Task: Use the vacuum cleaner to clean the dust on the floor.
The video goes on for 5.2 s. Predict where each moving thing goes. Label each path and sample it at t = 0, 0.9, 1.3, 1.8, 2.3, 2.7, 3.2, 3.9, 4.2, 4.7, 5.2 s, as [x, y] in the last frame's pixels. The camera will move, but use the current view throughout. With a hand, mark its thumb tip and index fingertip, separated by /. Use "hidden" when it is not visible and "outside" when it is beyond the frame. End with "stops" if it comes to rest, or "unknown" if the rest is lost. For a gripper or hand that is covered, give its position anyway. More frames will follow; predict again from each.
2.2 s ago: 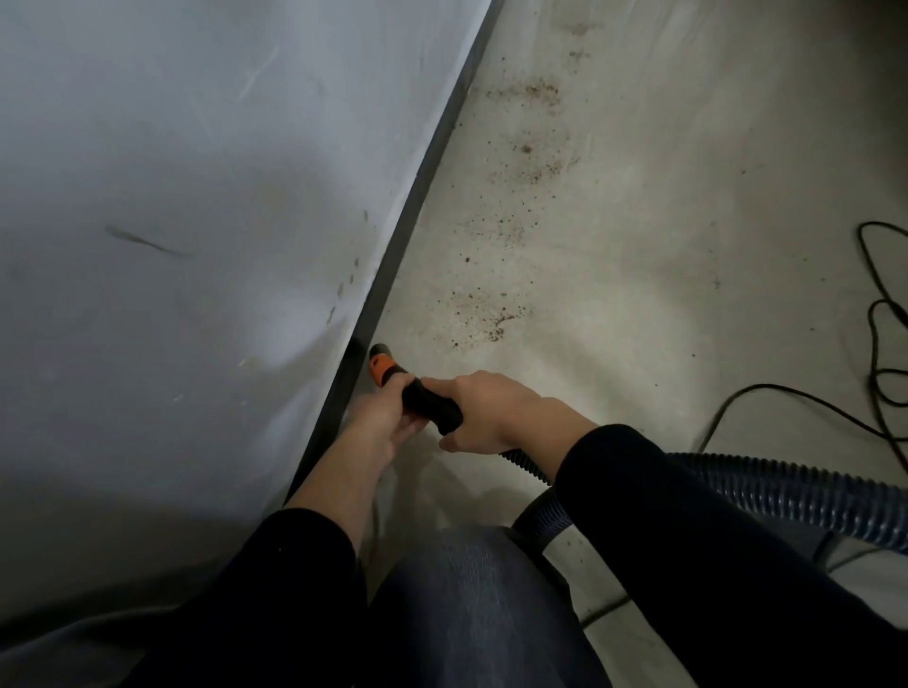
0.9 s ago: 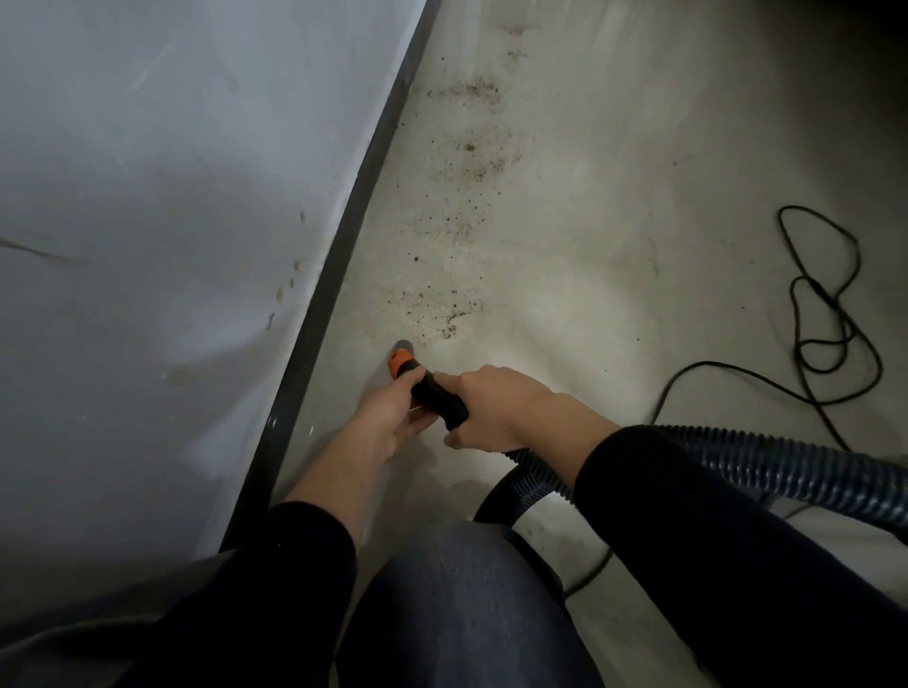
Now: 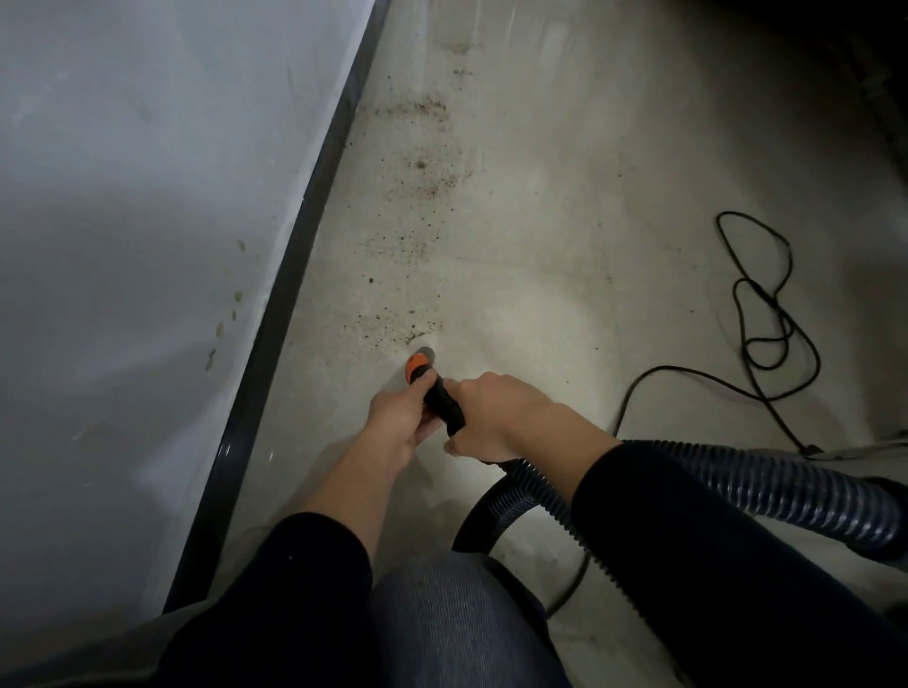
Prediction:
black vacuum hose with orange-tipped nozzle: [438, 400] [448, 366] [442, 377] [413, 393] [376, 407] [354, 403] [329, 398] [365, 400] [379, 398] [403, 395] [415, 386]
left hand: [436, 376]/[434, 388] [443, 346]/[448, 360] [436, 357]/[439, 366] [405, 372]/[408, 382] [360, 379]/[371, 394] [338, 381]/[342, 393] [310, 377]/[308, 389] [348, 378]/[349, 389] [365, 376]/[367, 387] [390, 374]/[392, 385] [407, 370]/[408, 381]
right hand: [454, 428]/[453, 407] [459, 396]/[458, 374] [455, 407]/[448, 382] [428, 429]/[419, 399] [386, 443]/[375, 406] [366, 432]/[352, 398] [334, 425]/[315, 379] [372, 433]/[362, 393] [386, 430]/[376, 393] [411, 429]/[404, 398] [445, 429]/[415, 385]

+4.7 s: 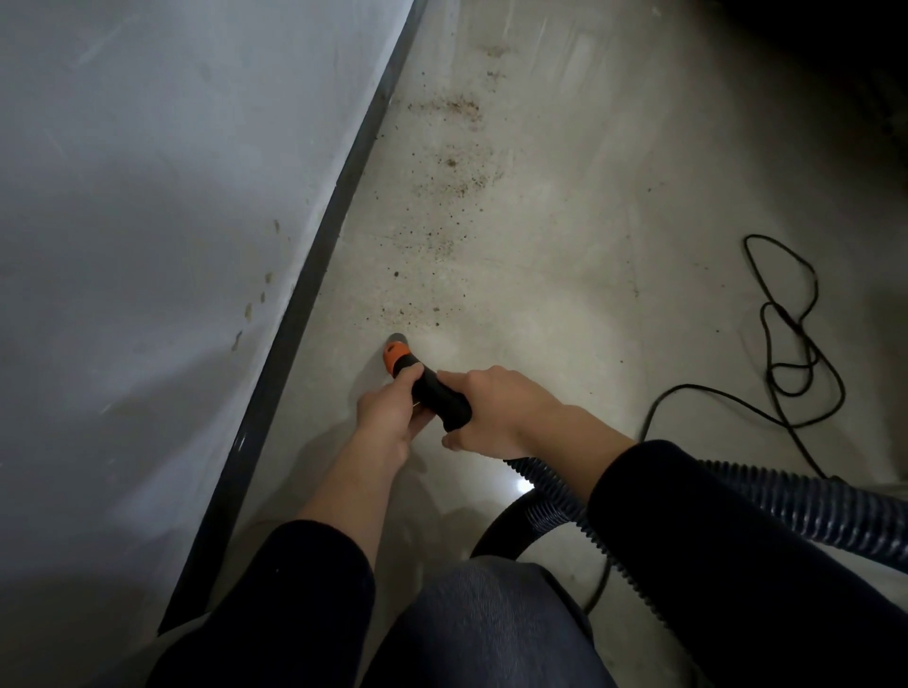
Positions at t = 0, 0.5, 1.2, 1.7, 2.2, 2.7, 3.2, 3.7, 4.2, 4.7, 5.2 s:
black vacuum hose with orange-tipped nozzle: [436, 393] [448, 385] [463, 373] [416, 362] [401, 359] [460, 355] [495, 360] [500, 344] [471, 337] [436, 339] [403, 339]
left hand: [422, 370]/[422, 382] [440, 368]/[438, 380] [457, 356]/[455, 367] [410, 348]/[406, 359] [394, 343]/[389, 356] [454, 338]/[450, 351] [495, 340]/[489, 353] [496, 332]/[495, 339] [466, 327]/[464, 335] [433, 327]/[429, 336] [399, 329]/[394, 339]
right hand: [446, 429]/[438, 396] [481, 432]/[451, 384] [495, 414]/[472, 380] [456, 402]/[427, 370] [439, 400]/[409, 363] [487, 397]/[469, 364] [529, 396]/[511, 372] [533, 379]/[514, 357] [503, 373]/[480, 347] [470, 375]/[444, 347] [438, 372]/[409, 340]

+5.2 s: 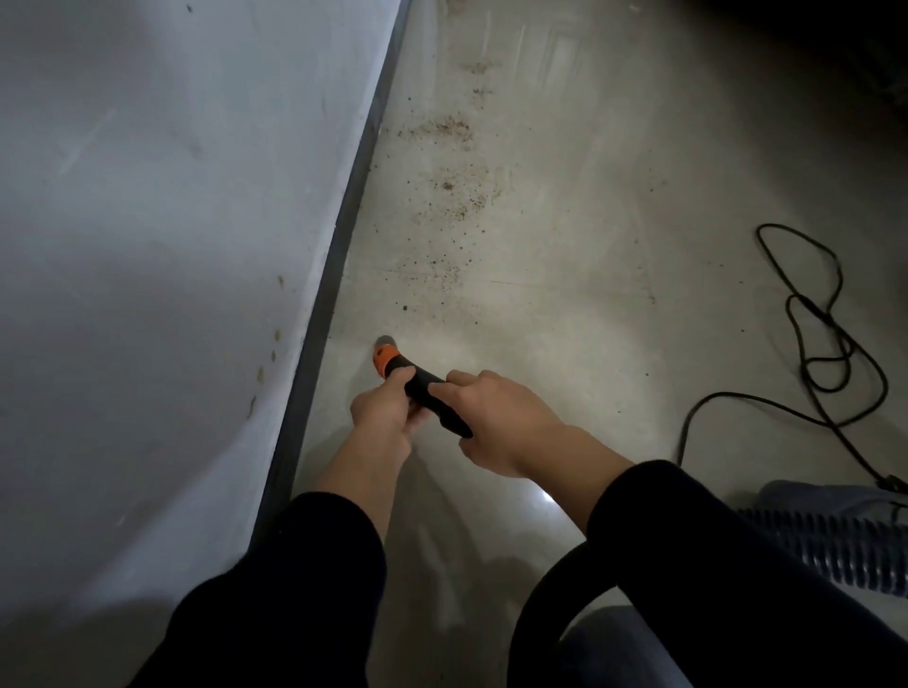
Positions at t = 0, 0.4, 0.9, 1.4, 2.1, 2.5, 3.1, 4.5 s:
black vacuum hose with orange-tipped nozzle: [423, 386] [390, 382] [370, 377] [374, 366] [405, 365] [428, 366] [465, 354] [536, 331]
left hand: [417, 375]/[413, 384] [387, 376]/[385, 382] [368, 370]/[365, 375] [374, 358]/[369, 365] [401, 356]/[397, 361] [424, 358]/[419, 362] [464, 347]/[460, 351] [533, 323]/[531, 330]
right hand: [464, 421]/[430, 388] [433, 420]/[402, 387] [410, 410]/[379, 377] [416, 401]/[387, 366] [441, 402]/[414, 364] [463, 403]/[440, 370] [501, 394]/[487, 372] [561, 360]/[554, 344]

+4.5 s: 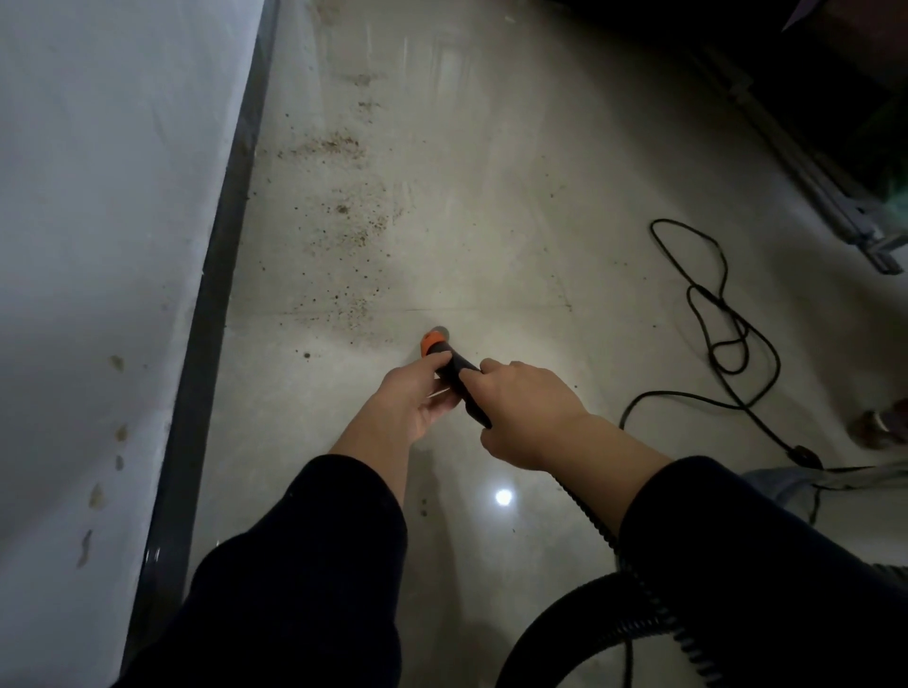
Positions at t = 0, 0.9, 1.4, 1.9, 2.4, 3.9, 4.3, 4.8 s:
black vacuum hose with orange-tipped nozzle: [455, 372] [416, 386] [389, 393] [360, 399] [328, 408] [369, 361] [392, 337] [415, 329]
left hand: [451, 361]/[451, 366] [410, 372]/[404, 374] [385, 378]/[377, 380] [354, 382]/[346, 384] [321, 389]/[315, 396] [364, 350]/[358, 358] [387, 331]/[382, 340] [409, 324]/[405, 331]
right hand: [487, 406]/[476, 388] [455, 425]/[441, 410] [432, 432]/[416, 415] [408, 441]/[387, 422] [375, 446]/[351, 425] [415, 391]/[391, 371] [440, 348]/[411, 335] [461, 344]/[433, 330]

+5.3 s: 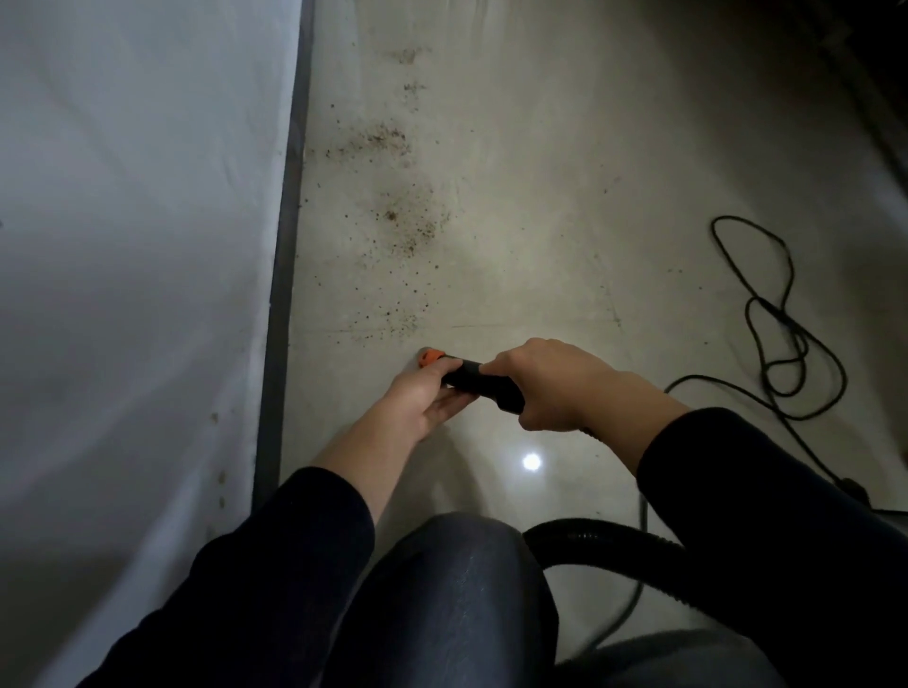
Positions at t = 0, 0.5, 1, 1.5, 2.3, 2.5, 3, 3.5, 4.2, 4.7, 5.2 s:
black vacuum hose with orange-tipped nozzle: [470, 379] [476, 367] [460, 358] [431, 367] [369, 391] [366, 398] [347, 401] [334, 381] [382, 360] [408, 357] [439, 355]
left hand: [463, 366]/[457, 368] [468, 358]/[467, 363] [453, 350]/[455, 357] [424, 358]/[422, 365] [362, 381]/[367, 387] [360, 389]/[365, 395] [339, 391]/[343, 397] [326, 372]/[330, 373] [376, 354]/[380, 358] [403, 349]/[405, 352] [433, 348]/[434, 352]
right hand: [510, 395]/[488, 386] [514, 377]/[491, 364] [503, 374]/[474, 359] [471, 381]/[449, 371] [421, 396]/[393, 393] [419, 403]/[391, 401] [399, 405]/[374, 402] [377, 388]/[354, 382] [424, 371]/[399, 358] [450, 367]/[428, 357] [479, 369]/[457, 358]

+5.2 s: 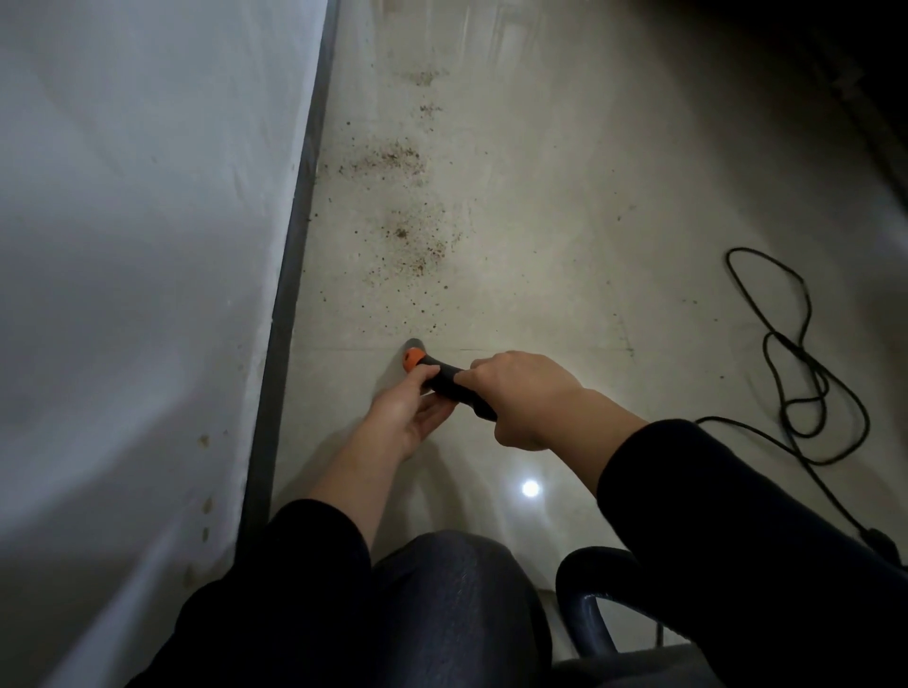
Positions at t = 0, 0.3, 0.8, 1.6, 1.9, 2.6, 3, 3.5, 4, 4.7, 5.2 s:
black vacuum hose with orange-tipped nozzle: [447, 382] [463, 379] [492, 382] [517, 348] [506, 342] [466, 350] [438, 354] [408, 353] [369, 352] [343, 350] [371, 340]
left hand: [441, 373]/[441, 377] [457, 370]/[458, 371] [487, 374]/[487, 374] [509, 337]/[504, 333] [499, 333]/[498, 340] [458, 337]/[460, 339] [430, 340]/[433, 344] [399, 337]/[404, 344] [359, 338]/[363, 347] [331, 336]/[332, 351] [359, 329]/[365, 336]
right hand: [490, 399]/[466, 385] [504, 395]/[486, 385] [536, 402]/[517, 393] [555, 375]/[536, 354] [542, 367]/[522, 346] [506, 372]/[489, 360] [479, 376]/[458, 364] [452, 370]/[425, 360] [413, 367]/[382, 354] [385, 362]/[353, 346] [405, 352]/[381, 336]

